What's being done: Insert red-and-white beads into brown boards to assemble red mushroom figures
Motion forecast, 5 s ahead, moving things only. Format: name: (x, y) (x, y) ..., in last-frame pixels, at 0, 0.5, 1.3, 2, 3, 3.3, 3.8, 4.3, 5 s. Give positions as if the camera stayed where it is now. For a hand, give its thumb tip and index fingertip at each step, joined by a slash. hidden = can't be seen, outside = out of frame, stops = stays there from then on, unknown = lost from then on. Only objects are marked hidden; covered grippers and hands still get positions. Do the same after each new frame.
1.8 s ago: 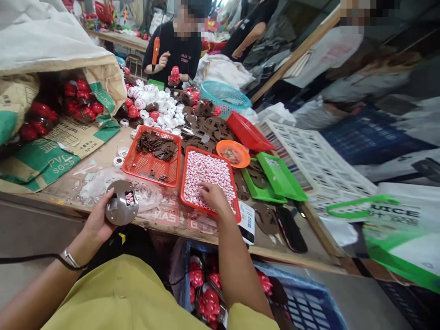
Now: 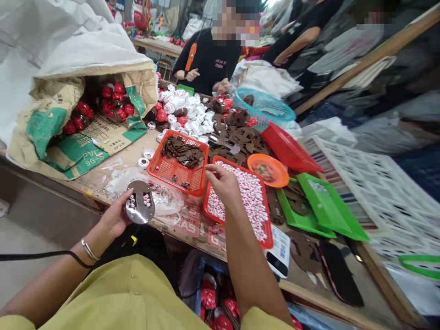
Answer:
red mushroom figure with round brown base: (140, 203) (139, 202) (132, 197) (127, 195) (137, 205) (141, 205) (138, 197) stops
small bunch of red-and-white beads: (132, 201) (133, 200) (125, 196) (120, 194) (135, 201) (136, 203) (134, 201) (133, 201) (131, 197)
left hand: (135, 191)/(139, 189) (136, 191)/(137, 189) (126, 185)/(130, 183) (117, 181)/(125, 183) (133, 190)/(140, 197) (136, 190)/(141, 195) (136, 191)/(133, 195) (135, 192)/(137, 195) (135, 195)/(136, 191)
right hand: (204, 172)/(200, 169) (193, 161)/(188, 156) (188, 170)/(182, 166) (165, 191)/(160, 187) (142, 202)/(129, 188) (142, 199)/(137, 194) (133, 207)/(131, 208) (131, 213)/(130, 207) (194, 169)/(189, 166)

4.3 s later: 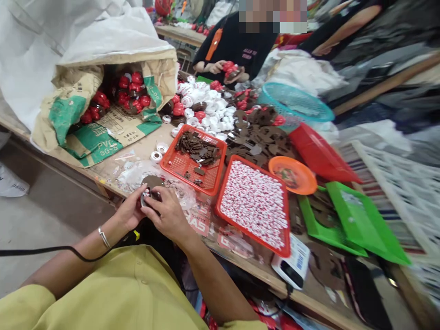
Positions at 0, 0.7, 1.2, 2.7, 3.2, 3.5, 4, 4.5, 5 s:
red mushroom figure with round brown base: (151, 192) (151, 193) (150, 193) (151, 194) (151, 194) (152, 192) (164, 225) (154, 207) (138, 194)
small bunch of red-and-white beads: (146, 194) (144, 190) (143, 191) (143, 195) (145, 196) (144, 192) (168, 237) (164, 207) (146, 189)
left hand: (148, 185)/(150, 188) (148, 189)/(149, 184) (146, 179)/(153, 180) (147, 183)/(149, 182) (148, 185)/(149, 184) (146, 181)/(150, 179) (147, 186)/(159, 191) (156, 200)/(159, 199) (138, 183)/(142, 182)
right hand: (144, 205)/(143, 200) (211, 167)/(206, 163) (203, 168)/(198, 169) (163, 201)/(163, 194) (158, 200)/(158, 195) (170, 198)/(167, 184) (174, 221)/(163, 207) (185, 174)/(181, 172) (203, 163)/(199, 160)

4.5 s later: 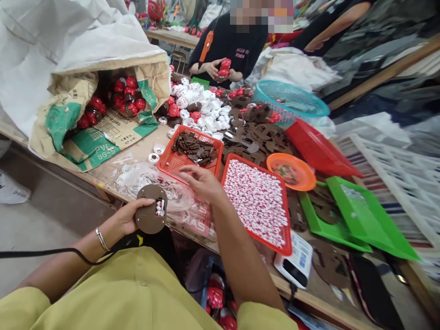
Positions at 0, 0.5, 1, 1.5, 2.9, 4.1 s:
red mushroom figure with round brown base: (151, 209) (134, 196) (138, 195) (141, 198) (143, 196) (145, 196)
small bunch of red-and-white beads: (160, 208) (142, 191) (146, 191) (150, 193) (152, 194) hidden
left hand: (153, 202)/(156, 201) (134, 185)/(138, 184) (137, 188)/(145, 187) (140, 190)/(145, 190) (139, 183)/(147, 184) (141, 184)/(147, 182)
right hand: (180, 175)/(176, 173) (200, 163)/(195, 160) (196, 158)/(192, 152) (198, 159)/(195, 155) (164, 184)/(163, 176) (152, 198)/(149, 184)

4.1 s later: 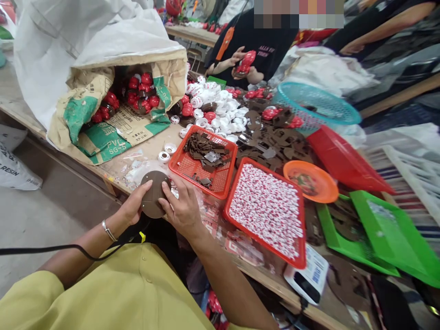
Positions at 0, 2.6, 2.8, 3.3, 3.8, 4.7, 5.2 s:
red mushroom figure with round brown base: hidden (147, 178) (161, 189) (185, 195) (171, 191) (166, 191) (170, 192)
left hand: (152, 181)/(157, 181) (148, 176)/(149, 171) (161, 197)/(161, 176) (176, 203)/(176, 165) (163, 172)/(174, 178) (156, 173)/(161, 176) (152, 175)/(161, 179)

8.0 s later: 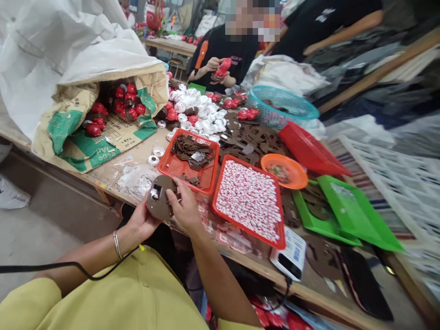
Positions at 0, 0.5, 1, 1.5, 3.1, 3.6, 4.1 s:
red mushroom figure with round brown base: (162, 197) (167, 207) (164, 203) (161, 202) (144, 195) (143, 195) (140, 193)
small bunch of red-and-white beads: (155, 192) (164, 196) (172, 200) (168, 200) (151, 193) (150, 191) (148, 190)
left hand: (153, 194)/(159, 190) (161, 194)/(169, 195) (157, 185)/(165, 189) (153, 185)/(163, 192) (138, 181)/(146, 185) (137, 180)/(147, 185) (130, 179)/(139, 183)
right hand: (170, 188)/(172, 176) (176, 198)/(172, 184) (227, 198)/(224, 196) (239, 201)/(235, 199) unknown

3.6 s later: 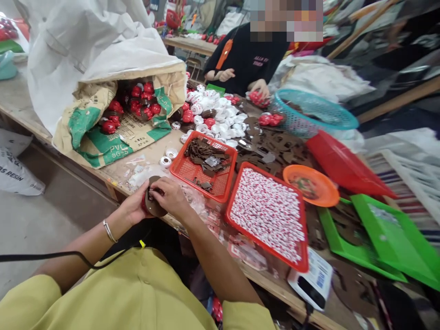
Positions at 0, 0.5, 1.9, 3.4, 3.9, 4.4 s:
red mushroom figure with round brown base: (155, 197) (151, 195) (156, 196) (159, 199) (158, 194) (162, 205)
left hand: (149, 182)/(159, 187) (142, 179)/(151, 185) (149, 183)/(157, 186) (151, 187)/(160, 191) (148, 182)/(159, 183) (137, 187)/(149, 186)
right hand: (149, 190)/(148, 192) (218, 173)/(214, 169) (174, 195)/(175, 187) (167, 203)/(165, 198) (184, 196)/(175, 186) (173, 203)/(167, 194)

